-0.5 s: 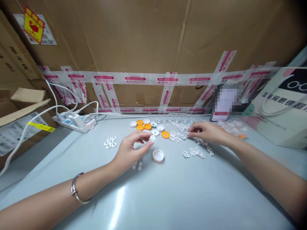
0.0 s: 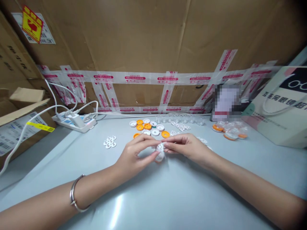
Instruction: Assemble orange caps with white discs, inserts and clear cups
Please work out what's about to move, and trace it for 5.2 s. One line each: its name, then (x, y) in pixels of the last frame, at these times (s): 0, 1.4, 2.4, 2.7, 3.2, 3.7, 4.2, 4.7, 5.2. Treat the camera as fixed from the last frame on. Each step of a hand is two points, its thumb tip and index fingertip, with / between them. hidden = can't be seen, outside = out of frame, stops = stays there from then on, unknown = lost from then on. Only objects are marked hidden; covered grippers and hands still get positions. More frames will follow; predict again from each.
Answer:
white perforated insert: (159, 148) (157, 146) (158, 145) (159, 146) (164, 138) (160, 147) (158, 150) (157, 152) (158, 152)
white perforated clip piece: (162, 146) (160, 146) (160, 145) (161, 145) (166, 137) (162, 145) (160, 148) (159, 150) (159, 151)
left hand: (157, 152)/(162, 144) (155, 143)/(157, 141) (157, 145)/(157, 145) (158, 146)/(158, 146) (157, 151)/(156, 140) (161, 162)/(157, 151) (161, 161)/(158, 152) stops
right hand: (164, 145)/(160, 142) (162, 149)/(159, 141) (160, 150)/(160, 141) (159, 149)/(159, 147) (163, 141)/(166, 139) (161, 148)/(156, 143) (159, 152)/(153, 149) stops

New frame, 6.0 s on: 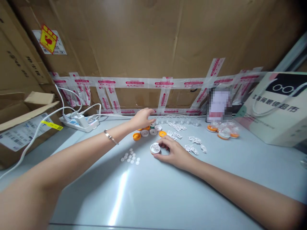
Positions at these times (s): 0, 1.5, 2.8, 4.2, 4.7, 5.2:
white-lined orange cap: (155, 149) (154, 150) (161, 145) (162, 146) (160, 149) (162, 142)
white perforated insert: (155, 148) (155, 147) (158, 143) (157, 142) (157, 146) (157, 140)
left hand: (155, 121)/(155, 115) (156, 149)/(159, 142) (157, 141)/(153, 145) (156, 143)/(156, 140) (159, 139)/(147, 150) (155, 142)/(157, 137)
right hand: (156, 155)/(156, 149) (154, 155)/(157, 153) (159, 150)/(159, 141) (159, 149)/(162, 142) (159, 153)/(160, 148) (158, 147)/(162, 141)

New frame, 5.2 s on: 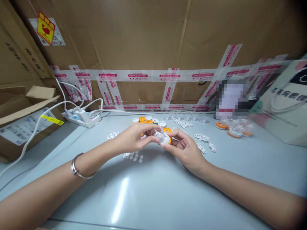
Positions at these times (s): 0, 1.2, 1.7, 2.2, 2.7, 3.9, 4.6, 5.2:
white-lined orange cap: (167, 139) (168, 135) (167, 135) (168, 137) (165, 137) (164, 136) (236, 101) (268, 135)
white perforated insert: (162, 137) (164, 130) (164, 130) (165, 131) (163, 132) (163, 128) (232, 96) hidden
clear plastic cup: (159, 135) (165, 127) (165, 128) (166, 128) (165, 129) (165, 127) (249, 91) (274, 130)
left hand: (159, 139)/(162, 133) (168, 140)/(168, 133) (168, 136)/(170, 132) (168, 138)/(171, 135) (166, 139)/(169, 134) (166, 135)/(160, 129) (163, 134)/(163, 131) (165, 140)/(167, 138)
right hand: (163, 145)/(168, 138) (169, 138)/(170, 132) (168, 137)/(169, 134) (170, 138)/(167, 135) (169, 136)/(165, 131) (170, 133)/(167, 134) (231, 98)/(230, 98) (260, 130)/(269, 131)

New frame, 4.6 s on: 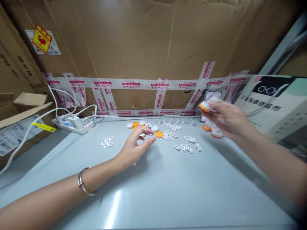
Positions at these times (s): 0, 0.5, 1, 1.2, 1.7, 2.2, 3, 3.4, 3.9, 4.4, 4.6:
white-lined orange cap: (205, 108) (238, 134) (225, 133) stops
clear plastic cup: (212, 101) (241, 130) (226, 129) stops
small white disc: hidden hidden hidden hidden hidden (108, 134) (137, 146) (158, 154) stops
orange cap: hidden hidden (134, 137) (134, 137) (134, 137) (134, 137) (134, 137) (134, 137) (144, 137) (160, 152) (161, 152)
left hand: (154, 137)/(154, 134) (156, 141)/(158, 139) (150, 132)/(152, 131) (142, 122)/(142, 122) (130, 126)/(129, 130) (112, 141)/(112, 140) (158, 155)/(161, 158) (135, 138)/(135, 130) (143, 142)/(147, 133) (162, 158)/(166, 150) (163, 158)/(167, 152)
right hand: (208, 104)/(207, 104) (235, 131)/(242, 132) (229, 128)/(234, 124) (242, 115)/(248, 107) (169, 147)/(166, 147) (170, 149)/(169, 153) (168, 149)/(166, 155) (168, 150)/(166, 154) (168, 152)/(166, 154) (170, 150)/(165, 151) (169, 151)/(166, 150)

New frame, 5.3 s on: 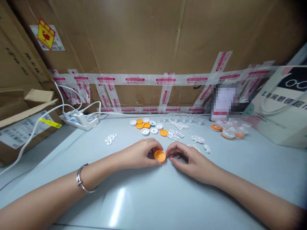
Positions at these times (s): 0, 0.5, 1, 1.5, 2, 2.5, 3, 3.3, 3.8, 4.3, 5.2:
orange cap: (160, 156) (137, 137) (137, 136) stops
white cap with dark rim: (154, 130) (154, 130) (156, 132) (154, 139) (159, 155) (157, 156) (157, 156) (157, 156) (157, 156) (157, 156) (154, 145)
left hand: (162, 162)/(164, 155) (142, 141)/(139, 138) (153, 136)/(159, 132) (155, 142)/(154, 141) (160, 163)/(163, 152) (160, 164)/(160, 152) (101, 129)/(102, 129) (107, 131)/(107, 130) (106, 127)/(105, 128) (148, 145)/(152, 147) (151, 142)/(153, 144)
right hand: (172, 159)/(167, 156) (170, 162)/(166, 157) (170, 161)/(165, 157) (170, 162)/(166, 158) (171, 160)/(167, 157) (169, 162)/(163, 158) (169, 160)/(164, 158) (169, 159)/(165, 157) (169, 158)/(165, 157) (163, 164)/(160, 152) (154, 149)/(153, 143)

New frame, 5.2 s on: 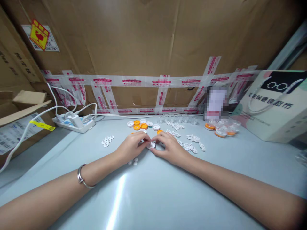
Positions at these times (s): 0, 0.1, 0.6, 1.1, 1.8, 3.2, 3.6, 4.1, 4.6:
left hand: (148, 142)/(151, 143) (149, 143)/(151, 145) (149, 144)/(152, 146) (145, 146)/(151, 148) (148, 146)/(152, 145) (150, 143)/(151, 145) (151, 143)/(154, 146) (151, 148)/(154, 146) (147, 147)/(152, 145)
right hand: (151, 149)/(151, 143) (151, 149)/(151, 144) (152, 150)/(151, 144) (157, 147)/(152, 149) (156, 147)/(151, 147) (156, 148)/(153, 149) stops

